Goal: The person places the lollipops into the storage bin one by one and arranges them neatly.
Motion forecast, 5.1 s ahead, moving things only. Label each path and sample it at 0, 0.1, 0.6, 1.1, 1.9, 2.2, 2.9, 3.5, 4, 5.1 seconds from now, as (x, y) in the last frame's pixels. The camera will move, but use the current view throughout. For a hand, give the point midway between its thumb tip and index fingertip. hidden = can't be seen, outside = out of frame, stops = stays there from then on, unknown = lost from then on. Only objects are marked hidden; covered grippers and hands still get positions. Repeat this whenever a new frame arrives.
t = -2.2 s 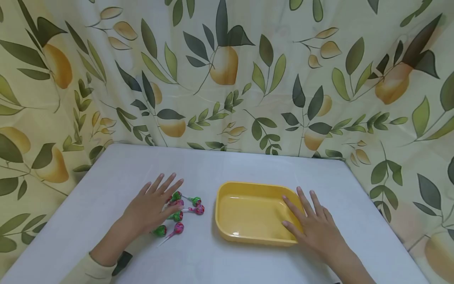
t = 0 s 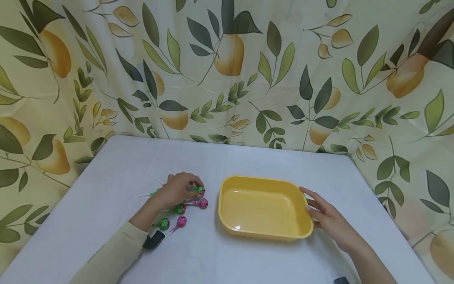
green lollipop: (200, 190) (201, 189) (208, 181) (221, 179) (247, 181) (258, 184) (270, 192) (274, 197) stops
left hand: (211, 193) (212, 192) (219, 185) (233, 183) (257, 185) (268, 188) (279, 196) (282, 201) (283, 202) (283, 197)

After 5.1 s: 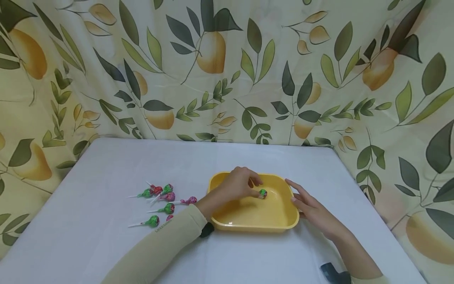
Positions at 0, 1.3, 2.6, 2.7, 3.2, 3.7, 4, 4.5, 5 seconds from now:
left hand: (270, 191) (218, 180) (169, 183) (168, 184) (166, 191) (166, 195) (166, 195) (167, 192) (168, 184)

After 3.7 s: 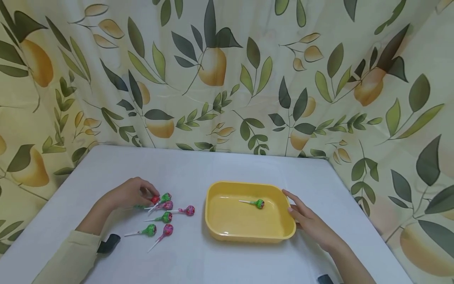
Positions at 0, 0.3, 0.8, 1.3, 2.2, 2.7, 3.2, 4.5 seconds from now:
red lollipop: (155, 200) (155, 199) (155, 196) (156, 189) (184, 181) (200, 182) (213, 183) (241, 196)
left hand: (164, 202) (164, 203) (165, 199) (167, 191) (193, 184) (209, 185) (222, 187) (250, 200)

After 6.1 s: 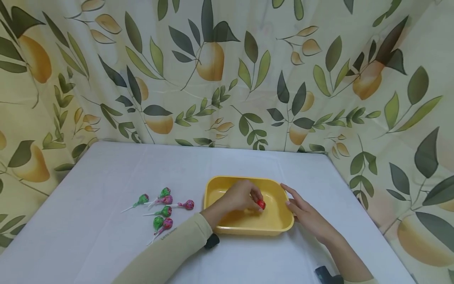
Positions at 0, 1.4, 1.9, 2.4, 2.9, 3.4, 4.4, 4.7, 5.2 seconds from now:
left hand: (270, 206) (267, 201) (267, 201) (266, 200) (267, 200) (264, 201) (245, 196) (237, 194) (219, 190)

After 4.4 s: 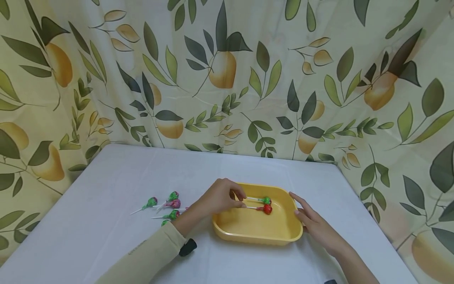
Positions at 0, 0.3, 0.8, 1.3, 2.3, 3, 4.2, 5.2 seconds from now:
green lollipop: (173, 196) (173, 196) (173, 196) (173, 196) (173, 195) (173, 195) (183, 185) (207, 182)
left hand: (253, 203) (245, 200) (228, 195) (208, 193) (185, 194) (182, 197) (194, 187) (217, 184)

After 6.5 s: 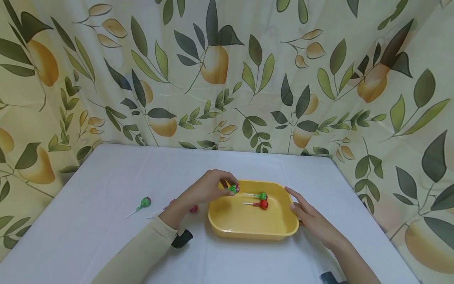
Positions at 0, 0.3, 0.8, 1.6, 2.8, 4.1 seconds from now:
green lollipop: (234, 189) (239, 193) (248, 197) (258, 203) (266, 212) (263, 212)
left hand: (244, 190) (249, 194) (257, 199) (267, 205) (276, 214) (273, 214)

